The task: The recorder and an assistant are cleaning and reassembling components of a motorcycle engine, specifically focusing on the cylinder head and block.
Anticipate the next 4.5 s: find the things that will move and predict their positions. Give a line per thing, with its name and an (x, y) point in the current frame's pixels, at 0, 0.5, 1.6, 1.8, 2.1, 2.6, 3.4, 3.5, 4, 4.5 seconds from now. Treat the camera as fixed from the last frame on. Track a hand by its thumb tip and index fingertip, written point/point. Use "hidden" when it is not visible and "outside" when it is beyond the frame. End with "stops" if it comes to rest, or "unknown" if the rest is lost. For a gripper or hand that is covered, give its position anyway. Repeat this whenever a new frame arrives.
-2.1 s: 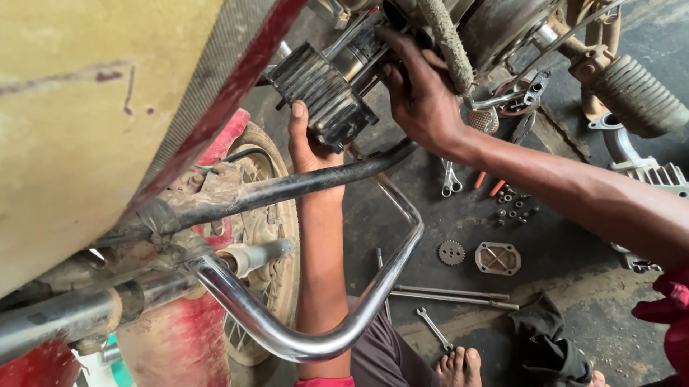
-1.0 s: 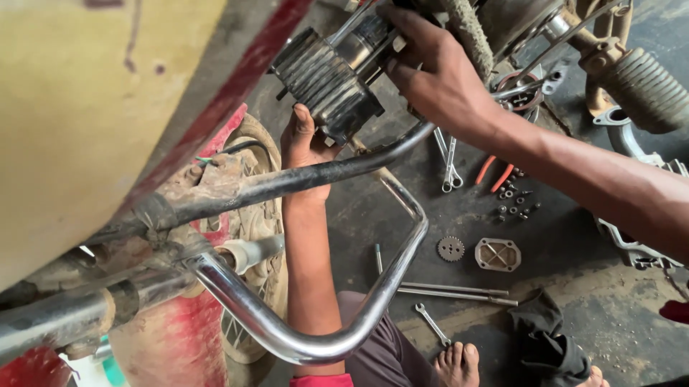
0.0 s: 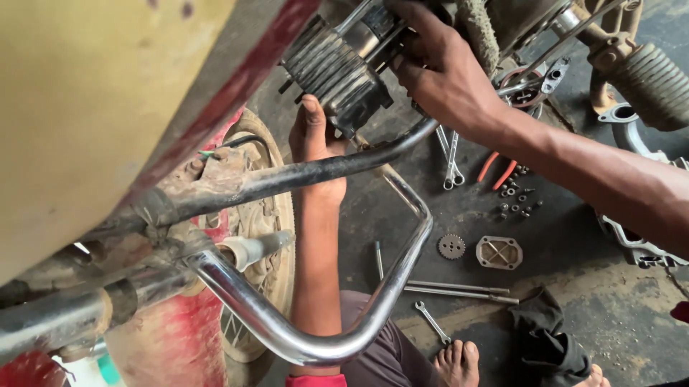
black finned cylinder block: (335, 74) (339, 70) (325, 100) (325, 100) (325, 100) (325, 100) (355, 81) (353, 85) (348, 84) (346, 80)
left hand: (303, 104)/(326, 88) (314, 102)/(328, 94) (333, 161)/(328, 144) (322, 171)/(313, 149) (313, 173)/(309, 149) (349, 140)/(351, 132) (385, 141)/(297, 45) (381, 145)/(301, 43) (377, 135)/(296, 43) (372, 133)/(310, 42)
right hand: (398, 67)/outside (398, 66)/outside (419, 122)/(426, 75) (411, 116)/(408, 79) (415, 120)/(391, 77) (420, 110)/(422, 79) (419, 115)/(424, 81) (422, 115)/(423, 79) (422, 111)/(419, 81) (418, 114)/(419, 84)

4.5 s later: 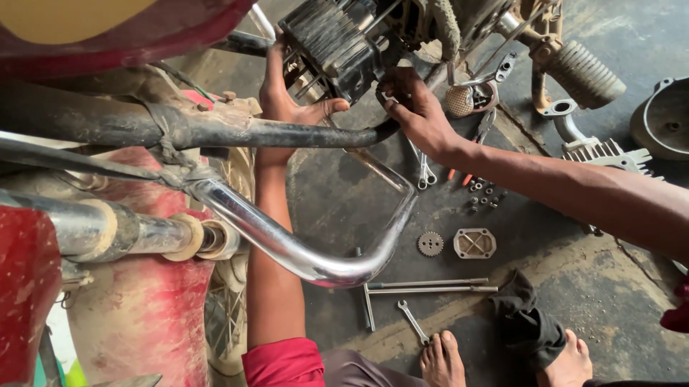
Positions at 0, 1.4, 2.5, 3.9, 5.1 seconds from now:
black finned cylinder block: (329, 49) (337, 48) (343, 44) (345, 49) (343, 74)
left hand: (352, 109)/(294, 33) (361, 99)/(296, 25) (359, 96)/(296, 25) (358, 93)/(302, 28) (314, 118)/(312, 106)
right hand: (389, 103)/(387, 78) (387, 105)/(389, 76) (389, 102)/(388, 77) (390, 62)/(387, 34) (397, 34)/(391, 43)

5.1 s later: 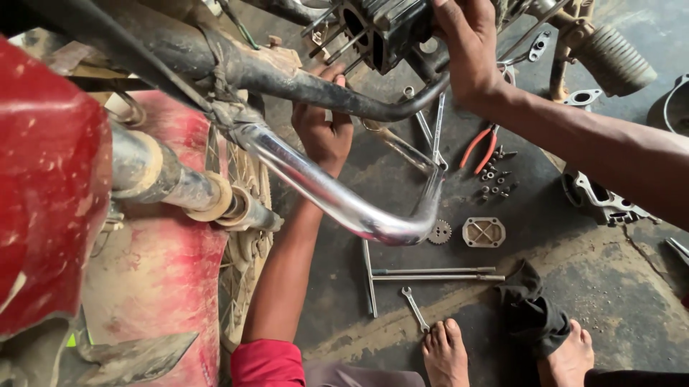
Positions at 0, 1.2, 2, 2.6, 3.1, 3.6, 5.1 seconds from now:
metal timing chain: hidden hidden hidden (341, 76) (348, 74) (353, 75) (356, 81)
left hand: (343, 87)/(342, 74) (372, 111)/(372, 74) (380, 87)/(370, 73) (352, 82)/(342, 70) (347, 85)/(329, 75) (353, 86)/(345, 81) (357, 98)/(349, 85)
right hand: outside/(434, 10) (440, 8)/(432, 25) (434, 19)/(423, 30) (417, 98)/(424, 66) (378, 132)/(371, 73) (416, 136)/(405, 91) (376, 115)/(368, 79)

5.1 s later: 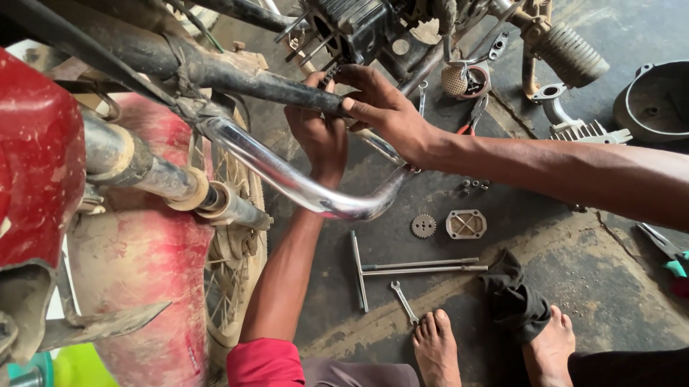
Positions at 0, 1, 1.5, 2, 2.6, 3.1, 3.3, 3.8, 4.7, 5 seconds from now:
metal timing chain: (331, 73) (338, 74) (335, 78) (348, 74) (348, 78) (347, 72) (349, 76) (351, 84) (328, 82) (320, 82)
left hand: (334, 91)/(325, 78) (354, 89)/(315, 51) (347, 94)/(326, 70) (340, 129)/(321, 111) (358, 96)/(338, 78) (358, 96)/(338, 81) (351, 95)/(338, 87) (316, 96)/(313, 86) (310, 78)/(300, 75) (306, 78)/(299, 68)
right hand: (350, 102)/(342, 71) (348, 133)/(337, 81) (345, 126)/(338, 81) (347, 128)/(339, 88) (342, 136)/(334, 93) (343, 144)/(335, 91) (345, 144)/(337, 90) (350, 145)/(342, 100) (365, 148)/(360, 103) (420, 190)/(413, 151)

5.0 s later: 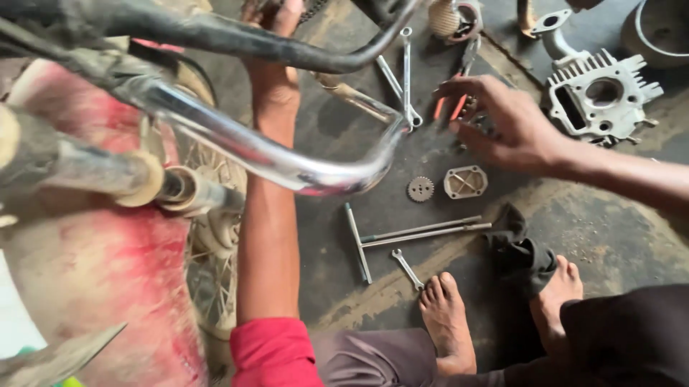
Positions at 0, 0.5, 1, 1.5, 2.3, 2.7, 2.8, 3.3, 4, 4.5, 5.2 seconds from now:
left hand: (293, 7)/outside (307, 6)/outside (295, 3)/outside (283, 2)/outside (279, 7)/outside outside outside outside outside outside outside
right hand: (449, 127)/(437, 78) outside outside outside (361, 5)/outside (366, 7)/outside (364, 7)/outside (363, 4)/outside (368, 1)/outside (367, 4)/outside (365, 2)/outside

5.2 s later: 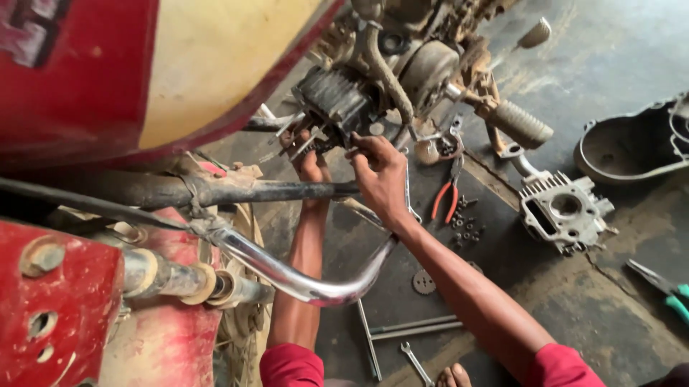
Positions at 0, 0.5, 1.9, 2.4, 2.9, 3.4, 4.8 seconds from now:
right hand: (360, 153)/(354, 137) (360, 154)/(356, 146) (359, 156)/(353, 151) (354, 158)/(347, 150) (363, 150)/(357, 138) (365, 129)/(374, 107) (360, 116)/(374, 98)

